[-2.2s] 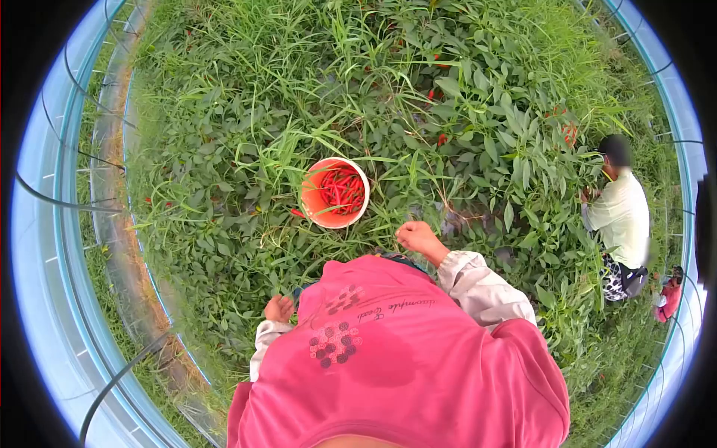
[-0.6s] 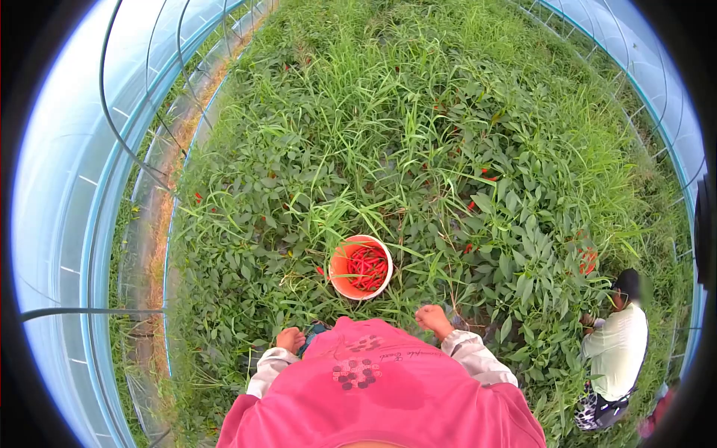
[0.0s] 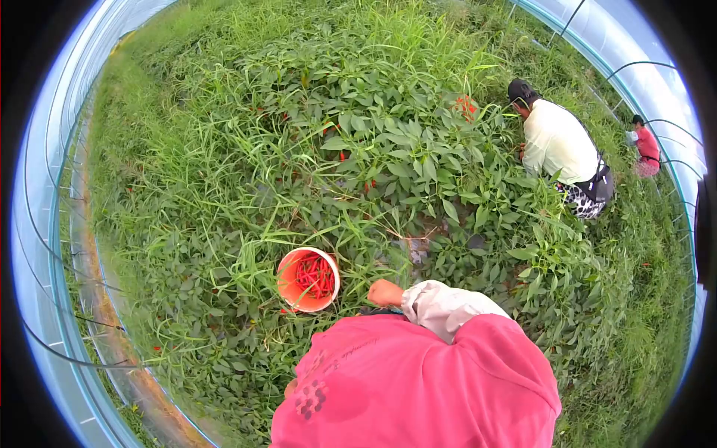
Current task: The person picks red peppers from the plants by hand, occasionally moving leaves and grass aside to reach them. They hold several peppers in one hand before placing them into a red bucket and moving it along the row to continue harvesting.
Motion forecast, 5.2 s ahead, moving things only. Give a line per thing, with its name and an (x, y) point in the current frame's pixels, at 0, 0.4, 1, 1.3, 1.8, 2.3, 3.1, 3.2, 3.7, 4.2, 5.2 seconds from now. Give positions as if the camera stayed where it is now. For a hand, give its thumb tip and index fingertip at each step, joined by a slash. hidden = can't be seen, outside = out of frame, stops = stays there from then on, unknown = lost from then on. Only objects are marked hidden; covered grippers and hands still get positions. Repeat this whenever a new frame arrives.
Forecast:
red plastic bucket: (308, 280) (308, 280) (308, 280) (308, 280) (308, 280) (309, 276) (281, 248) (272, 239) (214, 190) (222, 187) (225, 187)
left hand: (292, 374)/(296, 373) (287, 377)/(291, 375) (288, 365)/(291, 363) (310, 333)/(313, 333) (317, 305)/(325, 309) (316, 293)/(324, 290) (278, 259)/(278, 258) (264, 253)/(263, 251) (219, 206)/(220, 208) (223, 204)/(227, 209) (256, 237)/(259, 239)
right hand: (371, 298)/(374, 302) (376, 338)/(379, 333) (363, 344)/(364, 335) (371, 334)/(372, 327) (375, 333)/(375, 322) (379, 322)/(378, 312) (379, 306)/(375, 295) (376, 302)/(372, 292) (338, 279)/(337, 270) (298, 267)/(306, 264) (365, 187)/(373, 193)

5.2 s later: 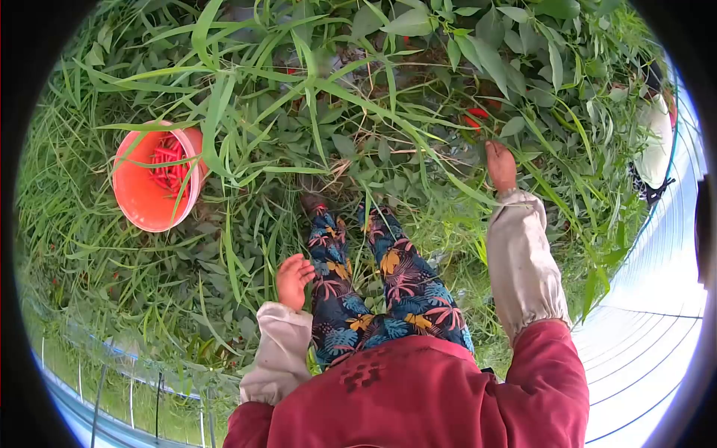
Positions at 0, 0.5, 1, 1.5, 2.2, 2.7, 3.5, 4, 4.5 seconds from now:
slim red pepper: (478, 112) (478, 112) (478, 112) (483, 132) (363, 270) (349, 267) (353, 260) (360, 265) (173, 282)
curved red pepper: (470, 122) (470, 122) (470, 122) (470, 122) (470, 122) (472, 138) (514, 193) (370, 245) (181, 252)
left hand: (298, 261)/(300, 255) (337, 243)/(339, 238) (331, 250)/(332, 244) (340, 242)/(341, 236) (371, 241)/(373, 237) (350, 243)/(351, 239) (354, 231)/(355, 227) (370, 248)/(370, 234) (155, 253)/(156, 249)
right hand: (485, 145)/(489, 150) (503, 140)/(494, 137) (488, 126)/(486, 127) (502, 144)/(508, 141) (449, 140)/(447, 133) (485, 132)/(477, 134) (503, 167)/(500, 182) (378, 235)/(374, 226) (405, 220)/(398, 215)

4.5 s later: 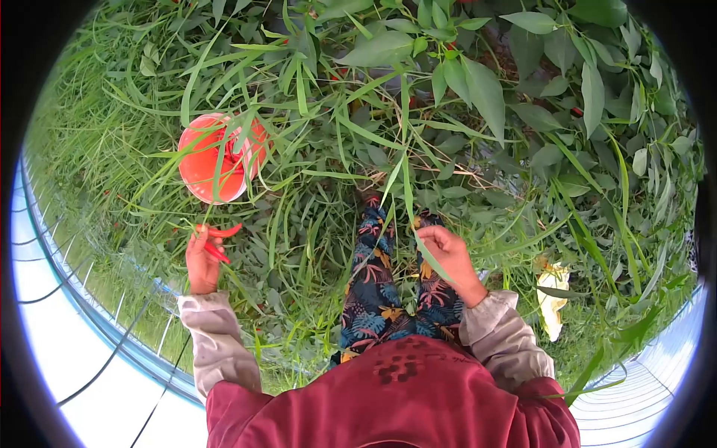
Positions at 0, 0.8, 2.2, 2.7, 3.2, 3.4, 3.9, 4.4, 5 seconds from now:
small red pepper: hidden hidden (335, 78) (332, 87) (279, 179) (294, 198) (310, 196) (303, 186) (292, 194)
orange pepper: hidden hidden hidden hidden hidden hidden (325, 127) (329, 127) (300, 181)
left hand: (203, 230)/(205, 225) (354, 255)/(354, 247) (367, 207)/(361, 189) (338, 199)/(338, 188) (286, 176)/(293, 170) (297, 190)/(300, 188) (315, 193)/(318, 189) (309, 179)/(310, 177) (295, 184)/(297, 184)
right hand: (420, 242)/(416, 235) (332, 110)/(329, 49) (333, 85)/(337, 81) (335, 90)/(343, 91) (307, 187)/(310, 182) (268, 156)/(268, 148) (344, 153)/(345, 148) (330, 137)/(338, 135) (325, 183)/(326, 179)

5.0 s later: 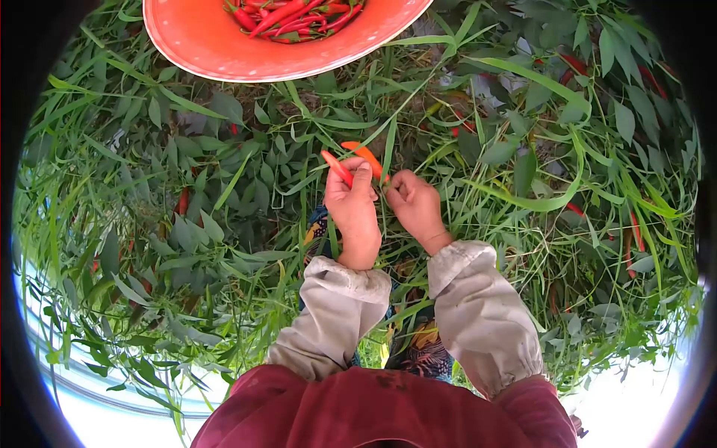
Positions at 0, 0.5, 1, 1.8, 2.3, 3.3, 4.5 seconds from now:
small red pepper: (338, 168) (351, 170) (369, 182) (363, 158) (369, 155) (424, 191) (424, 203)
orange pepper: (365, 157) (347, 183) (366, 201) (359, 172) (367, 166) (425, 206) (426, 219)
short red pepper: (456, 131) (456, 131) (452, 128) (449, 124) (447, 131) (443, 182) (444, 182)
left hand: (365, 162)/(363, 162) (390, 166)/(381, 177) (407, 181)/(390, 188) (402, 168)/(390, 176) (410, 168)/(399, 170) (444, 190)/(441, 175) (444, 196)/(442, 187)
right hand: (390, 189)/(397, 188) (403, 192)/(405, 172) (404, 171)/(400, 165) (444, 149)/(451, 148) (446, 148)/(456, 152) (451, 183)/(449, 165) (442, 164)/(441, 152)

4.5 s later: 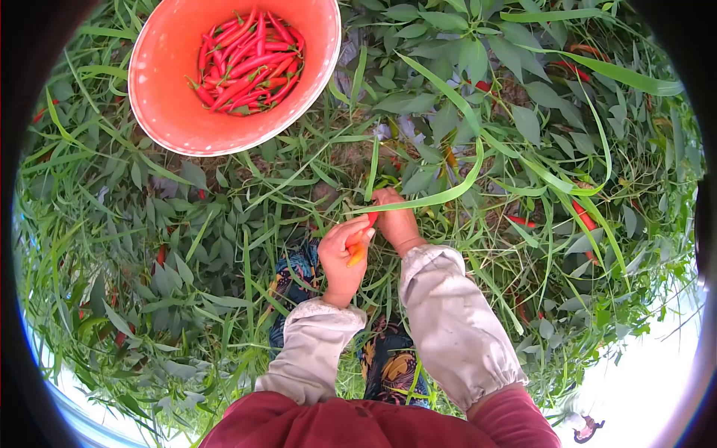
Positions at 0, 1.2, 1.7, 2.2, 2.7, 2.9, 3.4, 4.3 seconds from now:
long red pepper: (483, 86) hidden (515, 146) (487, 171) (287, 48) hidden hidden hidden
long red pepper: hidden hidden (476, 114) (476, 114) (476, 114) (476, 114) (476, 114) (432, 146)
pepper branch with orange-red pepper: hidden hidden hidden hidden (462, 83) (462, 83) (480, 123) (406, 191)
left hand: (372, 232)/(367, 224) (274, 248)/(282, 236) (374, 231)/(373, 209) (421, 161)/(423, 135) (429, 232)/(430, 204) (433, 249)/(436, 215) (462, 163)/(472, 147) (422, 230)/(428, 208)
right hand: (375, 207)/(373, 197) (500, 82)/(496, 85) (481, 159)/(478, 162) (470, 219)/(469, 222) (451, 119)/(469, 100) (441, 172)/(451, 151) (465, 200)/(466, 180) (437, 180)/(444, 179)

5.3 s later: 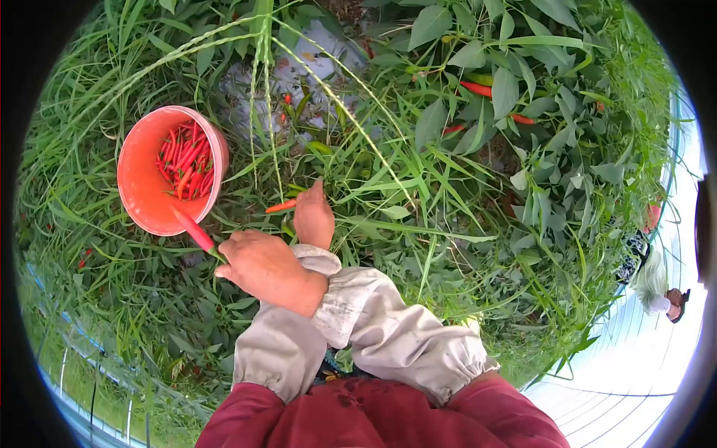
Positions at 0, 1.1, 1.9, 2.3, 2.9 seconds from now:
left hand: (322, 200)/(320, 179) (311, 267)/(311, 259) (378, 254)/(382, 252) (349, 283)/(351, 279) (352, 279)/(356, 275)
right hand: (225, 270)/(232, 255) (546, 126)/(541, 125) (540, 118)/(539, 116) (527, 106)/(522, 102) (533, 119)/(528, 120)

